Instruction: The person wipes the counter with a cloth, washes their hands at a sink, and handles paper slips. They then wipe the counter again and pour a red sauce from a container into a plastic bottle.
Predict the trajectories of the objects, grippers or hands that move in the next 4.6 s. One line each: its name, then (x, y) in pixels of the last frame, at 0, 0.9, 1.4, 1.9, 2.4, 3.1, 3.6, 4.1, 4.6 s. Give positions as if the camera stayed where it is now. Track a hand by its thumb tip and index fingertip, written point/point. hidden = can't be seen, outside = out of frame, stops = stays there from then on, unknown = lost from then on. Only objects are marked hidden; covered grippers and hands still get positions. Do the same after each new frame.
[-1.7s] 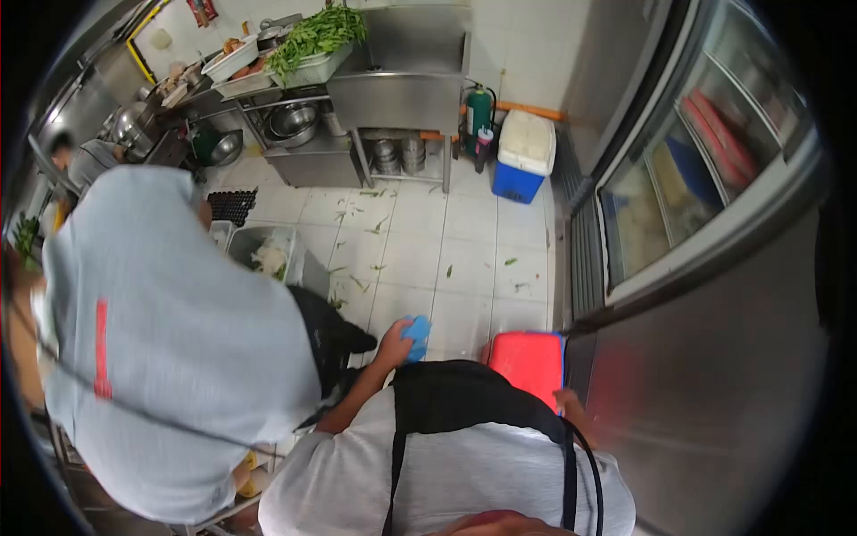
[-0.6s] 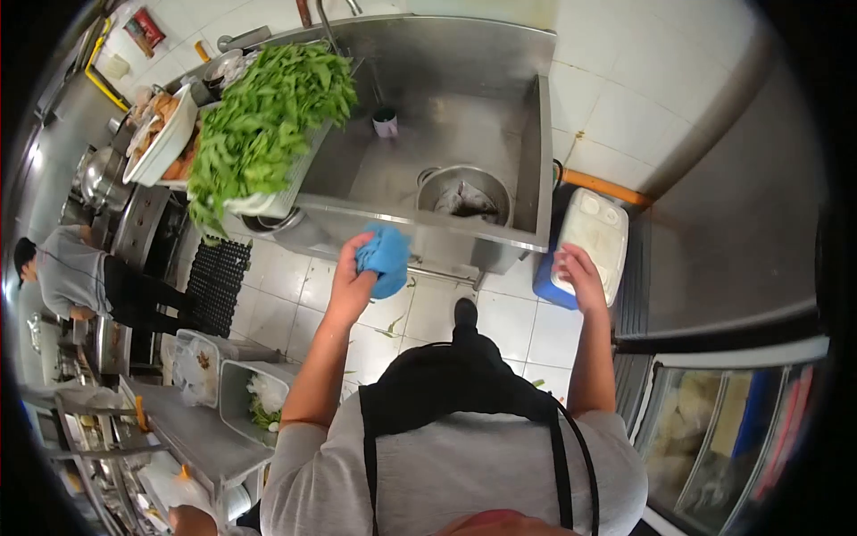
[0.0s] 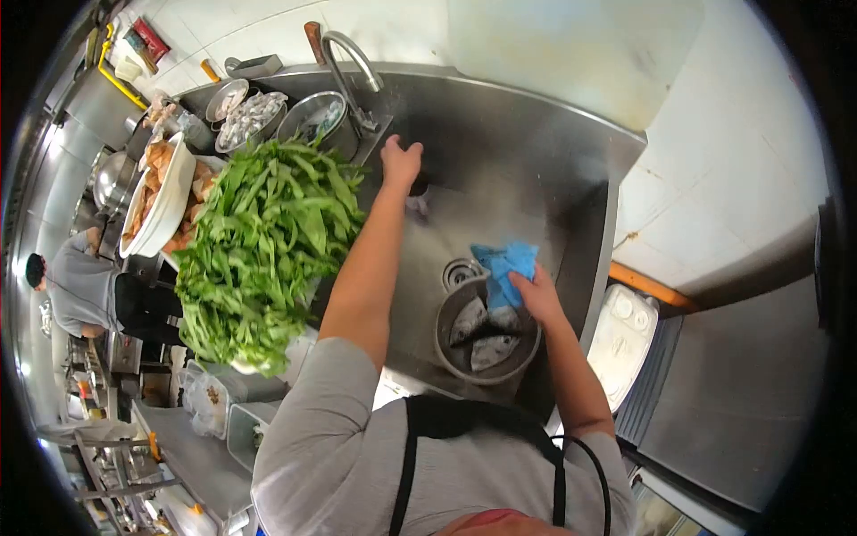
blue cloth: (505, 269) (414, 165) (402, 173) (386, 163) (408, 180) (413, 172) (420, 181) (400, 159) (404, 169)
left hand: (417, 145)/(394, 135) (395, 152)/(398, 144) (393, 149)/(397, 153) (384, 156)/(401, 152) (398, 147)/(406, 147) (401, 175)/(412, 175) (409, 160)/(415, 158) (386, 150)/(376, 152) (385, 155)/(399, 153)
right hand: (511, 276)/(509, 265) (398, 135)/(401, 134) (374, 107)/(377, 125) (376, 134)/(378, 148) (396, 126)/(401, 134) (377, 166)/(390, 167) (417, 147)/(422, 149) (401, 157)/(401, 154) (404, 146)/(395, 147)

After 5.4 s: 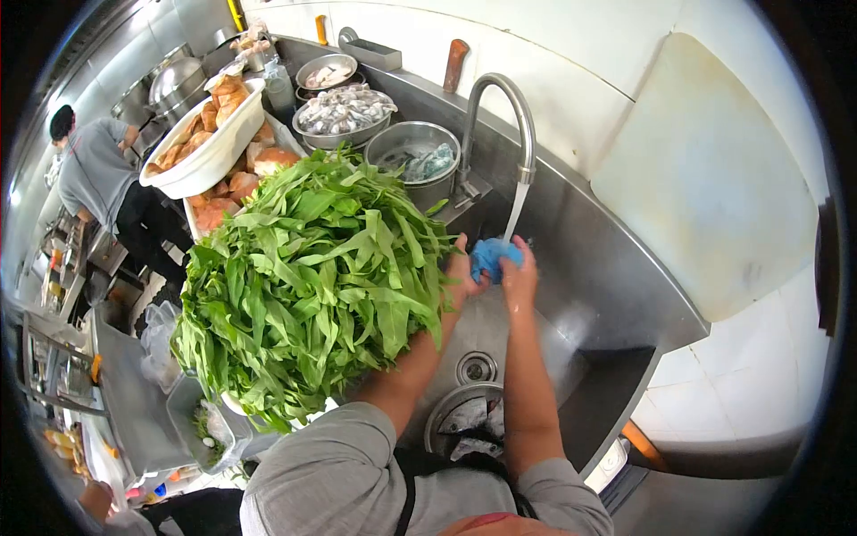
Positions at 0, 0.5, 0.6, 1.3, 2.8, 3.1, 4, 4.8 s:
blue cloth: (493, 257) (486, 252) (489, 262) (488, 263) (498, 296) (503, 309) (497, 306) (529, 370)
left hand: (472, 239)/(480, 252) (476, 251)/(481, 257) (473, 250)/(481, 254) (462, 240)/(475, 245) (474, 204)/(466, 203) (514, 222)/(514, 205) (492, 275)/(502, 287) (541, 384)/(542, 380)
right hand: (503, 259)/(515, 240) (470, 259)/(478, 265) (472, 261)/(478, 269) (508, 263)/(506, 261) (502, 263)/(504, 268) (515, 279)/(520, 278) (489, 302)/(495, 298) (489, 327)/(485, 329)

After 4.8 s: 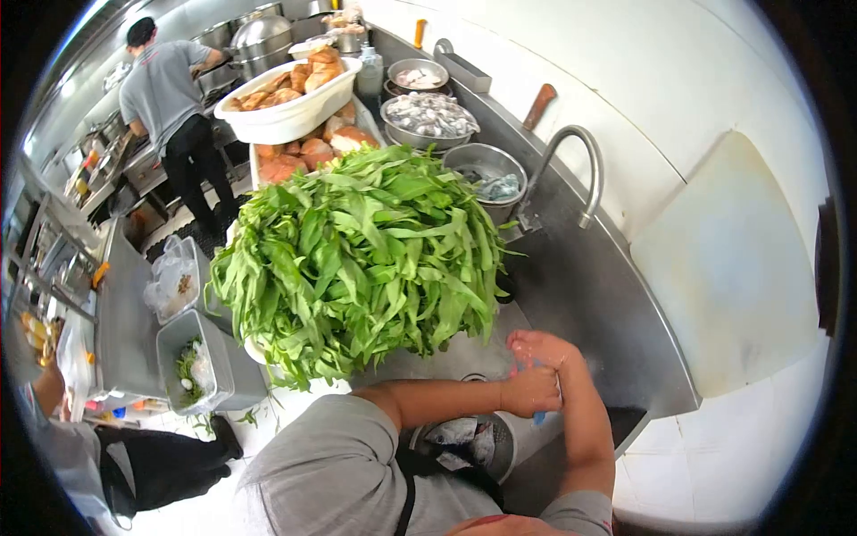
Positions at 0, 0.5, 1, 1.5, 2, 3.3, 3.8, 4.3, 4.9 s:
blue cloth: (538, 395) (481, 420) (419, 440) (210, 511) outside hidden hidden hidden hidden
left hand: (545, 411)/(547, 407) (504, 413)/(510, 405) (427, 468)/(438, 457) (185, 511)/(196, 509) unknown
right hand: (513, 347)/(508, 349) (477, 352)/(478, 351) (403, 390)/(405, 392) (225, 510)/(215, 496) outside unknown

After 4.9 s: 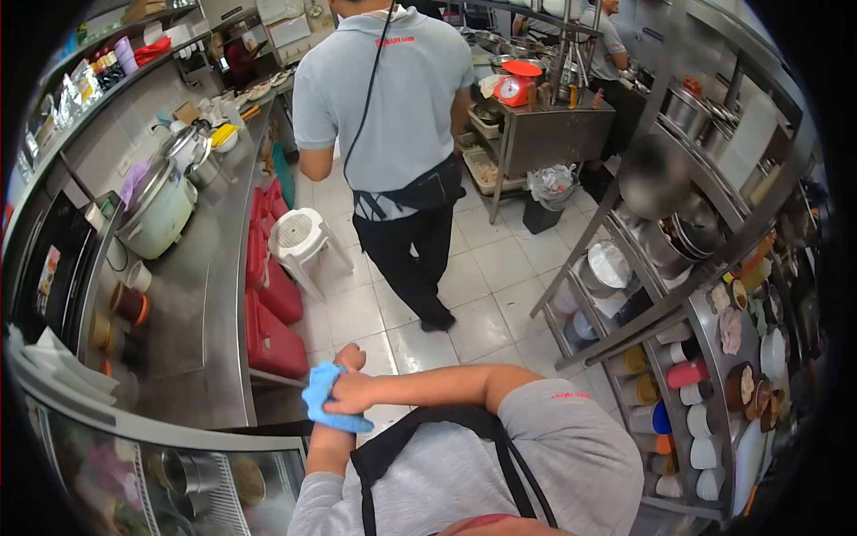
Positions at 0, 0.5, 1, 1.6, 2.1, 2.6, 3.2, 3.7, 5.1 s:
blue cloth: (329, 398) (307, 286) (337, 209) (207, 232) (213, 214) (231, 184) (229, 142) (228, 128) (216, 192)
stack of yellow paper slips: (222, 134) (222, 134) (222, 134) (222, 134) (222, 134) (222, 134) (221, 132) (222, 128) (198, 198)
white bowl: (228, 142) (228, 142) (228, 142) (228, 142) (228, 142) (228, 142) (227, 141) (230, 134) (205, 209)
left hand: (360, 357)/(358, 353) (330, 270)/(328, 265) (345, 203)/(346, 202) (205, 214)/(200, 228) (206, 201)/(200, 216) (232, 177)/(221, 184) (216, 142)/(220, 139) (217, 128)/(216, 129) (195, 200)/(193, 202)
right hand: (327, 410)/(317, 395) (339, 251)/(339, 255) (287, 141)/(286, 144) (407, 221)/(416, 223) (377, 158)/(381, 160) (313, 135)/(316, 139) (229, 124)/(231, 133) (227, 128)/(225, 134) (203, 193)/(200, 203)

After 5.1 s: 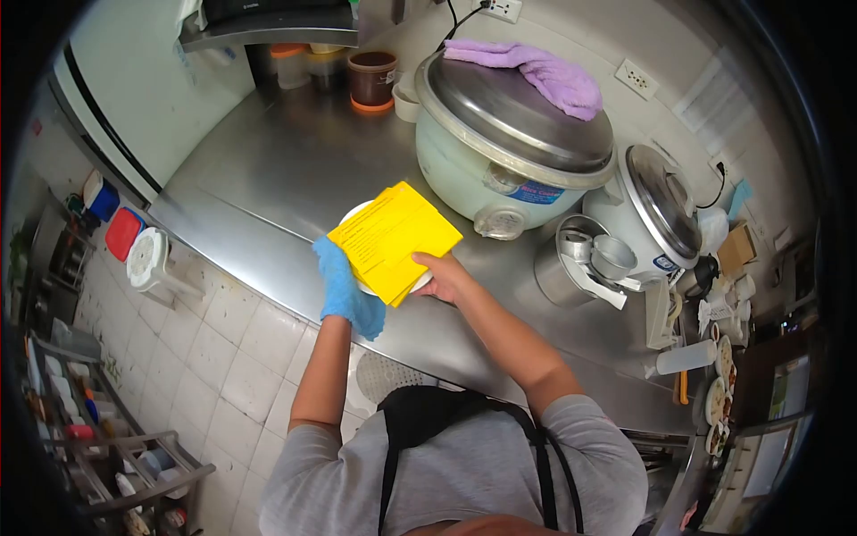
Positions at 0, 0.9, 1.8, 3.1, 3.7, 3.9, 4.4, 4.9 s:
blue cloth: (347, 291) (343, 250) (537, 330) (626, 320) (637, 350) (645, 352) (648, 326) (648, 366)
stack of yellow paper slips: (395, 241) (379, 174) (390, 181) stops
white bowl: (384, 252) (383, 190) (387, 199) stops
translucent plastic bottle: (684, 358) (684, 358) (684, 358) (684, 358) (684, 358) (684, 358) (684, 358) (721, 371)
small translucent bottle cap: (652, 374) (652, 374) (652, 374) (659, 381) (672, 381) (671, 380) (679, 380) (679, 380)
left hand: (333, 235)/(361, 226) (331, 215)/(340, 210) (545, 334)/(543, 312) (638, 323)/(637, 298) (643, 357)/(646, 334) (655, 351)/(653, 329) (661, 328)/(656, 307) (657, 373)/(660, 354)
right hand: (413, 257)/(418, 243) (414, 201)/(423, 198) (638, 408)/(640, 398) (654, 386)/(659, 378) (667, 385)/(678, 378) (667, 384)/(681, 376) (684, 376)/(705, 364) (725, 373)/(738, 371)

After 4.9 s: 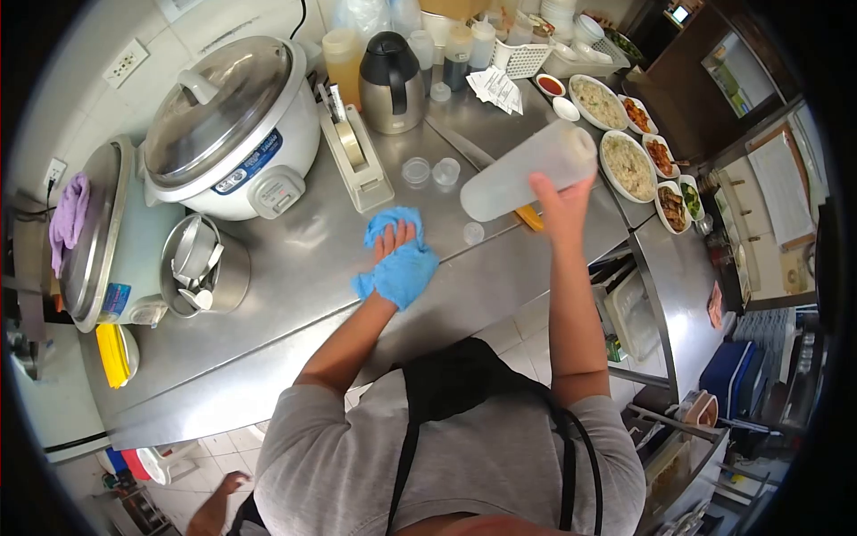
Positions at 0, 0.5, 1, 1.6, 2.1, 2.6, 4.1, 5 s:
blue cloth: (396, 259) (422, 250) (377, 280) (446, 216) (435, 223) stops
translucent plastic bottle: (528, 172) (514, 205) (428, 212) (557, 167) (331, 223) (287, 236) (278, 264) (278, 264)
small translucent bottle cap: (474, 233) hidden hidden hidden hidden hidden (349, 282) (347, 281)
left hand: (425, 252)/(408, 224) (442, 224)/(448, 211) (371, 247)/(390, 259) (435, 244)/(440, 204) (357, 267)/(331, 230) (318, 264)/(288, 243) (277, 366)/(232, 367) outside
right hand: (527, 176)/(575, 140) (516, 219)/(562, 180) (425, 220)/(472, 155) (531, 186)/(626, 141) (488, 193)/(488, 185) (462, 225)/(465, 223) (351, 287)/(345, 259) (256, 410)/(247, 392)

